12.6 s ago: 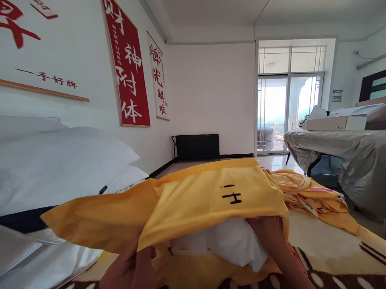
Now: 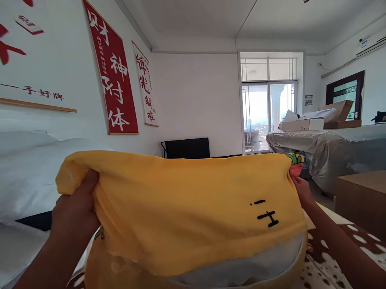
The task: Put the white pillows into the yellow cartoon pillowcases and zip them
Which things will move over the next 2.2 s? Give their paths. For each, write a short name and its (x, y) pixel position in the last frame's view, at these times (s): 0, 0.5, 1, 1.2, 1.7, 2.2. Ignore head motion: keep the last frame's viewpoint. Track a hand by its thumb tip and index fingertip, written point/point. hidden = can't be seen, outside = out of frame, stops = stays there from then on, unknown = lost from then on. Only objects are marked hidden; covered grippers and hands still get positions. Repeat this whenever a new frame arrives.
yellow cartoon pillowcase: (193, 221) (188, 225) (225, 140) (219, 174) (208, 178) (201, 163)
white pillow: (241, 269) (242, 242) (242, 201) (219, 233) (216, 234) (203, 225)

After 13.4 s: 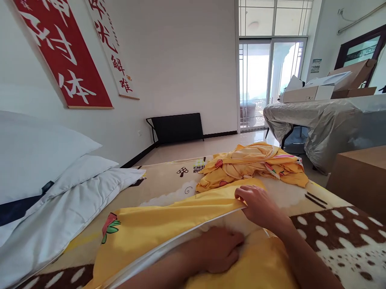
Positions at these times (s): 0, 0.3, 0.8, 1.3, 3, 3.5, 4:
white pillow: (175, 245) (218, 268) (234, 259) (237, 256) (239, 254) stops
left hand: (240, 253)/(241, 251) (257, 267)/(254, 260) (254, 223)/(256, 223) (261, 229)/(261, 207) (250, 212)/(254, 211) (246, 212)/(246, 199) (250, 211)/(254, 208)
right hand: (250, 206)/(239, 204) (253, 201)/(245, 198) (244, 195)/(240, 190) (259, 194)/(246, 186) (250, 190)/(244, 184) (260, 192)/(249, 187) (259, 193)/(251, 188)

